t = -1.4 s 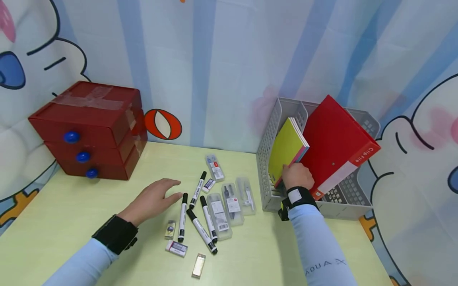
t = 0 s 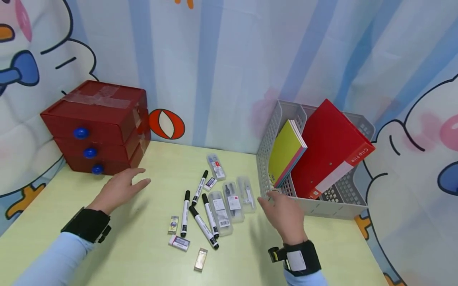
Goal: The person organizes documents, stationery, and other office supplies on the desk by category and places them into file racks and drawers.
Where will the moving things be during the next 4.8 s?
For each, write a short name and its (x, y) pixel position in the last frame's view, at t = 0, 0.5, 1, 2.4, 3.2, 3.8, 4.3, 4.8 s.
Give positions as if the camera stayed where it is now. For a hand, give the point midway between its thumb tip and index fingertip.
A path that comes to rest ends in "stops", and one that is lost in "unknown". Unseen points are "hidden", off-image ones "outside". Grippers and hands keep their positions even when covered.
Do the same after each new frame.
red drawer with blue knob: (84, 130) (84, 129) (77, 136) (61, 152) stops
small yellowish eraser: (173, 225) (173, 225) (173, 225) (173, 225) (173, 225) (173, 219) (168, 211) (145, 169)
left hand: (154, 173) (95, 138) (84, 148) (97, 189) (176, 217) (175, 219) (169, 211) (148, 176)
right hand: (260, 194) (250, 222) (250, 224) (224, 231) (219, 233) (222, 232) (236, 228) (237, 228)

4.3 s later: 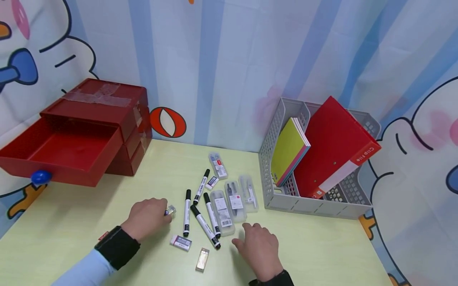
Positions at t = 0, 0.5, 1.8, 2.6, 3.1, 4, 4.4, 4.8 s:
small yellowish eraser: (170, 211) (146, 169) hidden hidden hidden hidden hidden hidden
tan eraser: (202, 260) (202, 260) (202, 260) (202, 260) (202, 259) (205, 248) (206, 239) (202, 235)
left hand: (171, 211) (149, 176) unknown
right hand: (238, 228) (239, 227) (236, 229) (219, 237) (206, 250) (209, 244) (208, 238) (209, 237)

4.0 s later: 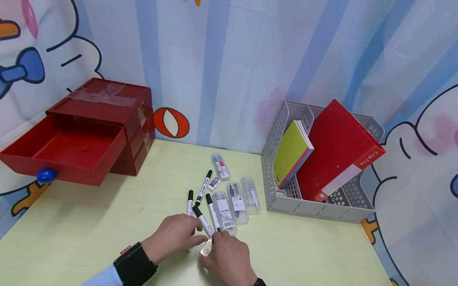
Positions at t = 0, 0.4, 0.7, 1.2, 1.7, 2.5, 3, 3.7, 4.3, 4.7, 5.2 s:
tan eraser: (207, 249) (208, 240) (204, 236) (180, 202) (118, 155) hidden hidden (102, 152) stops
left hand: (205, 230) (211, 238) (207, 233) (187, 200) (128, 159) unknown
right hand: (210, 245) (210, 239) (211, 238) (225, 239) stops

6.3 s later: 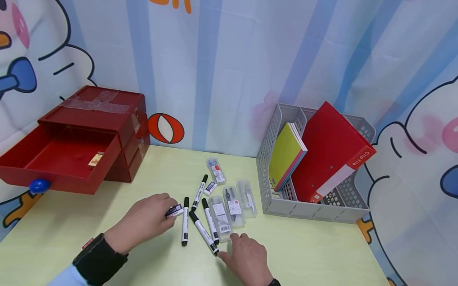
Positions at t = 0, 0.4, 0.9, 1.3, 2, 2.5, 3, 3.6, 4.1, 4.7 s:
white eraser with dark purple label: (174, 211) (148, 177) (95, 139) (83, 140) hidden hidden (86, 160) stops
left hand: (180, 208) (158, 181) (106, 146) (93, 147) unknown

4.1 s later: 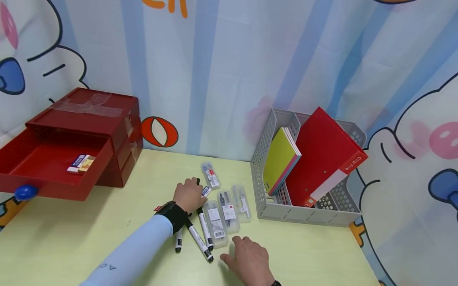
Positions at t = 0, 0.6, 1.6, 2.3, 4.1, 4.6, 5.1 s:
white eraser with dark purple label: (205, 191) (204, 191) (221, 238) (208, 227) hidden (67, 161) (67, 161)
left hand: (204, 192) (200, 190) (216, 240) (206, 226) unknown

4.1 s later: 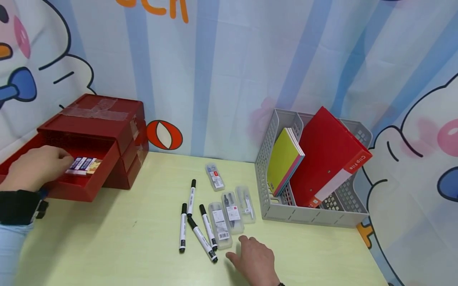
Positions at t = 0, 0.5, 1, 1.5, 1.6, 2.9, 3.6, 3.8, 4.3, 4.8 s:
red drawer with blue knob: (57, 167) (58, 166) (60, 164) (75, 150) (78, 146) (81, 143) stops
red drawer with blue knob: hidden hidden hidden (90, 166) (90, 166) (76, 177) (68, 189) stops
right hand: (234, 242) (235, 241) (235, 240) (237, 241) (237, 241) (236, 241) (235, 241) (234, 242) (228, 241) (218, 249)

